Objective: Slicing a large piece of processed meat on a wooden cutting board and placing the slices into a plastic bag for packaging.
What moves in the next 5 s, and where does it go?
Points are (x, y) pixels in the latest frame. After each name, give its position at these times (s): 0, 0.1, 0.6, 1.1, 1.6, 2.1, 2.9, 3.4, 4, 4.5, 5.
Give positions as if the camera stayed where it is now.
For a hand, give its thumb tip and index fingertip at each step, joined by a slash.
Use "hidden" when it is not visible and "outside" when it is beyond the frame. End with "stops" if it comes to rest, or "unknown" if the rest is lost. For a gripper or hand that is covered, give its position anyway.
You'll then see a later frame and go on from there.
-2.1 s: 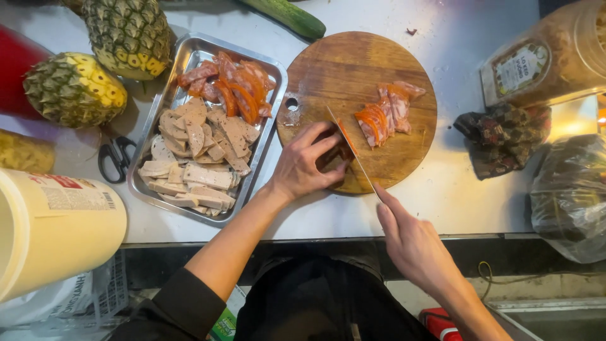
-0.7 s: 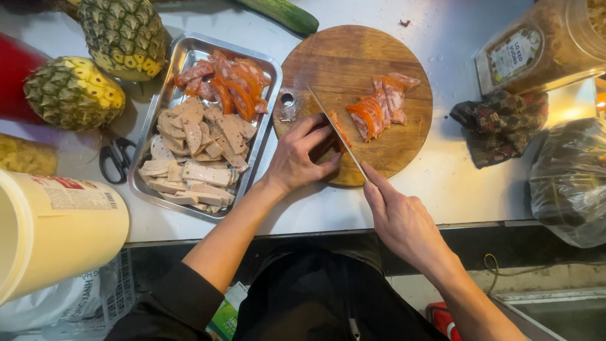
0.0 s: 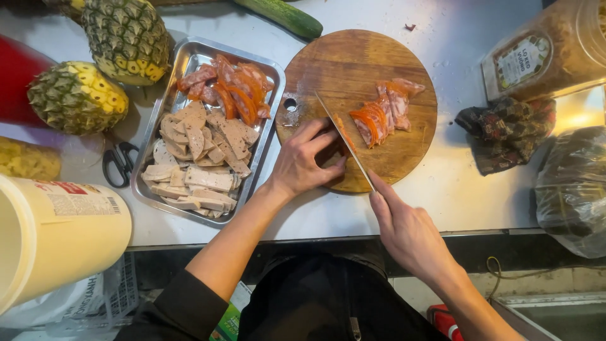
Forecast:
kitchen knife: (355, 158) (360, 165) (361, 157) (359, 145) (348, 167) (345, 177) (348, 180) (322, 139) (343, 170) (324, 133) (320, 102)
right hand: (374, 195)/(364, 172) (380, 203)/(371, 181) (379, 194)/(368, 176) (371, 180)/(361, 162) (378, 193)/(367, 174) (379, 201)/(372, 181) (384, 209)/(374, 190) (366, 167)/(360, 161) (382, 208)/(374, 192) (370, 176)/(363, 163) (359, 160)/(351, 146)

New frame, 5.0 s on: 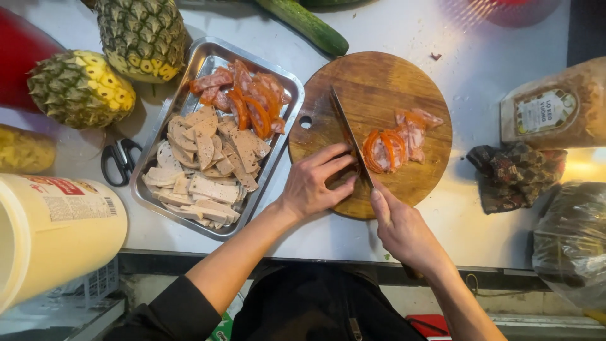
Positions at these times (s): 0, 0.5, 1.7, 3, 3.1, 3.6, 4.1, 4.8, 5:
kitchen knife: (360, 156) (403, 184) (390, 194) (391, 123) (391, 123) (391, 123) (391, 123) hidden hidden
metal tray of sliced meats: (218, 138) (218, 138) (218, 138) (218, 138) (234, 137) (259, 180) outside outside outside
piece of orange-skinned processed meat: (345, 172) (344, 158) hidden hidden hidden hidden hidden hidden hidden
pile of orange-edged meat slices: (398, 142) (398, 142) (368, 116) hidden hidden hidden hidden hidden hidden
left hand: (357, 178)/(353, 162) (358, 178)/(352, 153) (382, 123)/(377, 100) (163, 229)/(176, 230) (172, 224)/(175, 215) (161, 240)/(182, 227) outside/(601, 326) outside outside
right hand: (372, 192)/(363, 173) (416, 220)/(401, 195) (397, 193)/(394, 219) (279, 81)/(277, 62) (275, 63)/(274, 47) (357, 105)/(344, 108) outside outside outside

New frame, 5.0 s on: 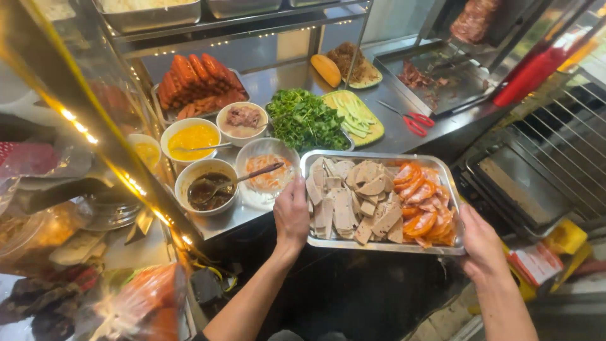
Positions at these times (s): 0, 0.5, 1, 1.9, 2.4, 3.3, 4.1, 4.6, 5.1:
metal tray of sliced meats: (382, 202) (317, 72) (292, 50) (286, 69) (283, 71) (298, 61) (288, 74) stops
left hand: (297, 175)/(312, 196) (294, 100)/(286, 109) (291, 77)/(281, 81) (300, 84)/(296, 90) (274, 95)/(272, 103) (288, 76)/(282, 79) (329, 142)/(329, 147) (333, 135)/(329, 145) (333, 131)/(329, 143)
right hand: (460, 205)/(453, 199) (363, 65)/(356, 65) (320, 47)/(316, 49) (317, 69)/(313, 71) (319, 69)/(316, 71) (321, 64)/(317, 67) (320, 66)/(318, 71) (323, 81)/(321, 75) (324, 83)/(320, 74)

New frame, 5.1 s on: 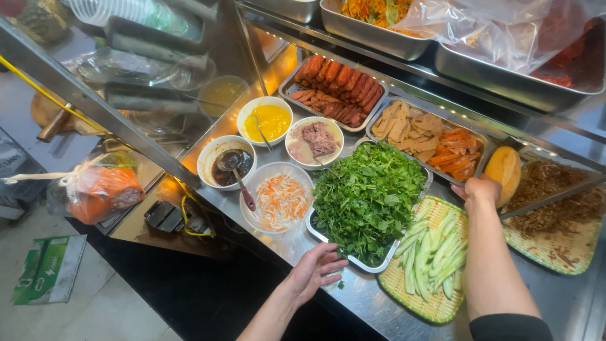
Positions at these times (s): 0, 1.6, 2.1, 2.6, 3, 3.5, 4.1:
clear plastic bag of meat rolls: (102, 189) (150, 172) outside outside outside hidden hidden
left hand: (336, 245)/(336, 248) outside outside outside outside unknown
right hand: (469, 189)/(485, 177) (123, 136)/(136, 141) unknown

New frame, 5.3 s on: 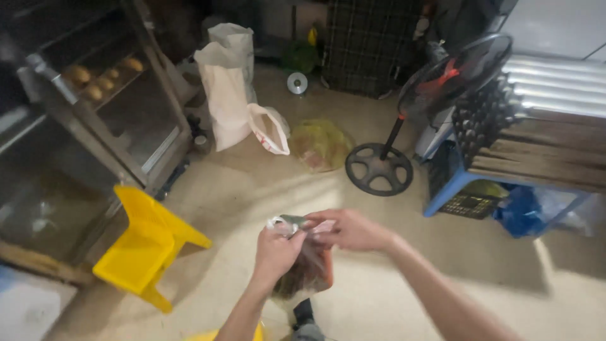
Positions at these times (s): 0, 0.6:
clear plastic bag of meat rolls: (301, 260) (298, 71)
left hand: (304, 232)/(302, 237) (296, 61)/(294, 67)
right hand: (318, 238)/(304, 217) (356, 55)/(354, 59)

